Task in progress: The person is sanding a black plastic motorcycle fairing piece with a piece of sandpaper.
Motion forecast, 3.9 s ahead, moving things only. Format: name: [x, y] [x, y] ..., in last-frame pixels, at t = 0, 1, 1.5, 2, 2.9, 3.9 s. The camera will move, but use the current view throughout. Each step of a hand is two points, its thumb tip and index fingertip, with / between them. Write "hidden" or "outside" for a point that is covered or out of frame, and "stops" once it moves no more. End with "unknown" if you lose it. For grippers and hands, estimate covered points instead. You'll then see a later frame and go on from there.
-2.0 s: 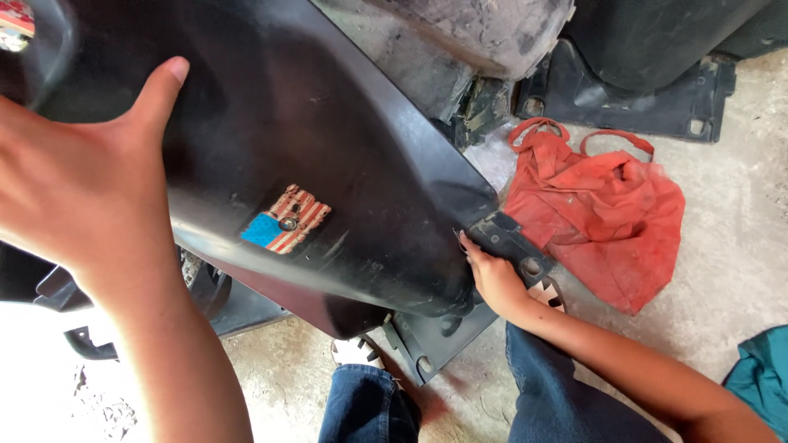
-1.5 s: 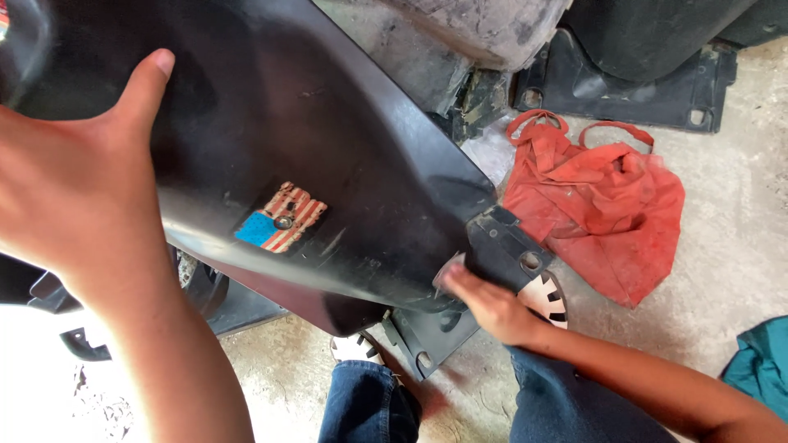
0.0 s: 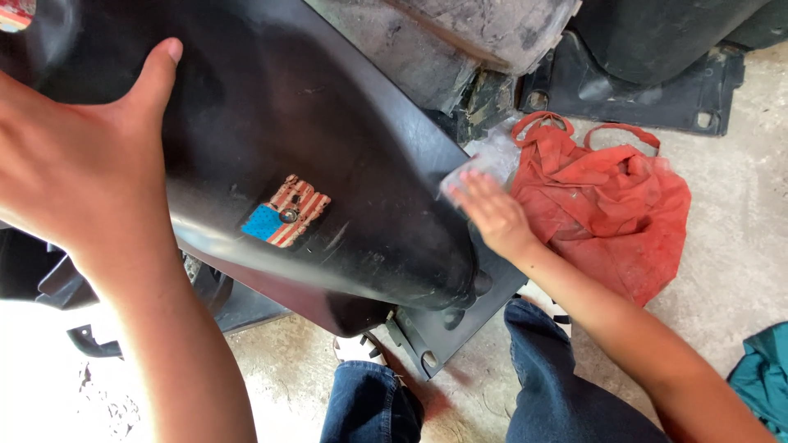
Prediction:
small gray sandpaper piece: [461, 181] [450, 178] [478, 157] [466, 200] [484, 216] [490, 230]
left hand: [158, 104]/[22, 99] [160, 100]/outside [160, 103]/[2, 86] [152, 109]/[2, 94] [161, 108]/outside [159, 105]/[6, 86]
right hand: [478, 200]/[457, 182] [465, 194]/[441, 178] [482, 184]/[463, 165] [484, 217]/[459, 200] [492, 239]/[475, 221] [492, 245]/[478, 232]

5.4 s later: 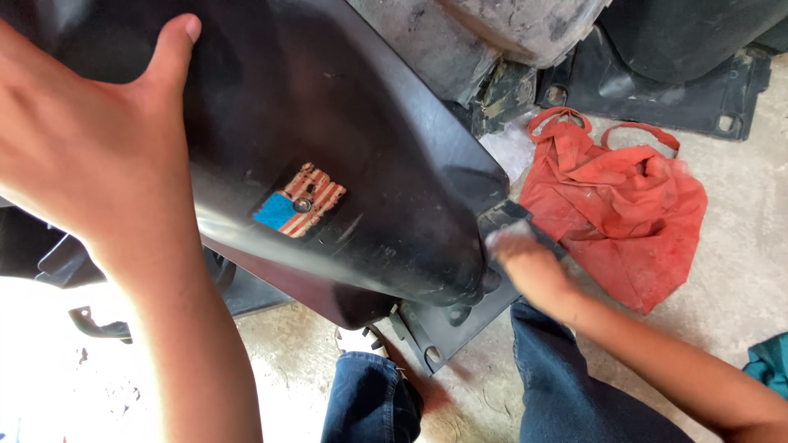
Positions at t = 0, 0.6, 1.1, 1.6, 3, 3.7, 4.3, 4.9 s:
small gray sandpaper piece: [508, 235] [509, 233] [502, 248] [502, 237] [493, 243] [503, 248] [511, 223] [501, 230]
left hand: [180, 78]/[16, 44] [176, 80]/[34, 69] [179, 82]/[40, 70] [180, 84]/[38, 70] [176, 83]/[51, 81] stops
right hand: [513, 250]/[502, 235] [517, 254]/[499, 244] [495, 277]/[492, 255] [496, 254]/[496, 235] [490, 264]/[489, 242] [501, 260]/[500, 239] [500, 246]/[501, 221] [506, 252]/[493, 234]

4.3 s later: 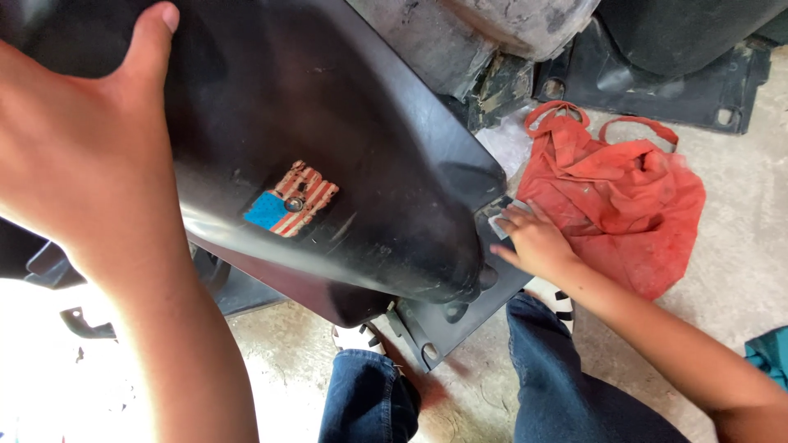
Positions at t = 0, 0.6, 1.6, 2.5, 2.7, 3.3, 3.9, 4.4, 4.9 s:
small gray sandpaper piece: [507, 219] [498, 226] [521, 231] [509, 270] [528, 247] [539, 241] [542, 231] [502, 261] [503, 233]
left hand: [157, 76]/[23, 77] [157, 76]/[24, 75] [160, 72]/[39, 74] [166, 37]/[75, 41] [163, 30]/[81, 40] [158, 40]/[75, 43] [151, 46]/[82, 48] [160, 39]/[75, 44] [154, 45]/[78, 46]
right hand: [497, 242]/[497, 217] [502, 249]/[489, 230] [530, 266]/[501, 246] [524, 291]/[499, 275] [541, 267]/[517, 245] [555, 266]/[531, 242] [540, 270]/[516, 248] [528, 272]/[492, 261] [513, 253]/[497, 240]

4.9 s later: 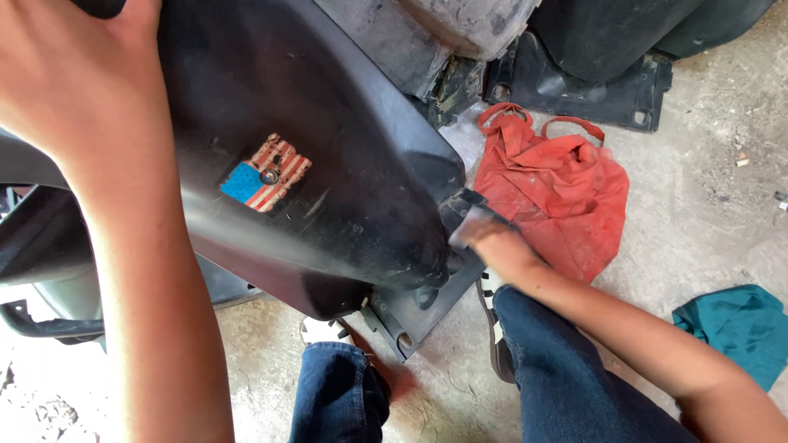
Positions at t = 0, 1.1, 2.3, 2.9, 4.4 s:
small gray sandpaper piece: [468, 226] [464, 212] [494, 237] [489, 256] [478, 235]
left hand: [138, 21]/[64, 15] [157, 22]/[55, 14] [151, 17]/[61, 21] [160, 24]/[67, 18] [206, 248]/[222, 242]
right hand: [478, 244]/[463, 233] [472, 219]/[464, 212] [496, 273]/[472, 257] [496, 284]/[476, 269] [489, 246]/[480, 232]

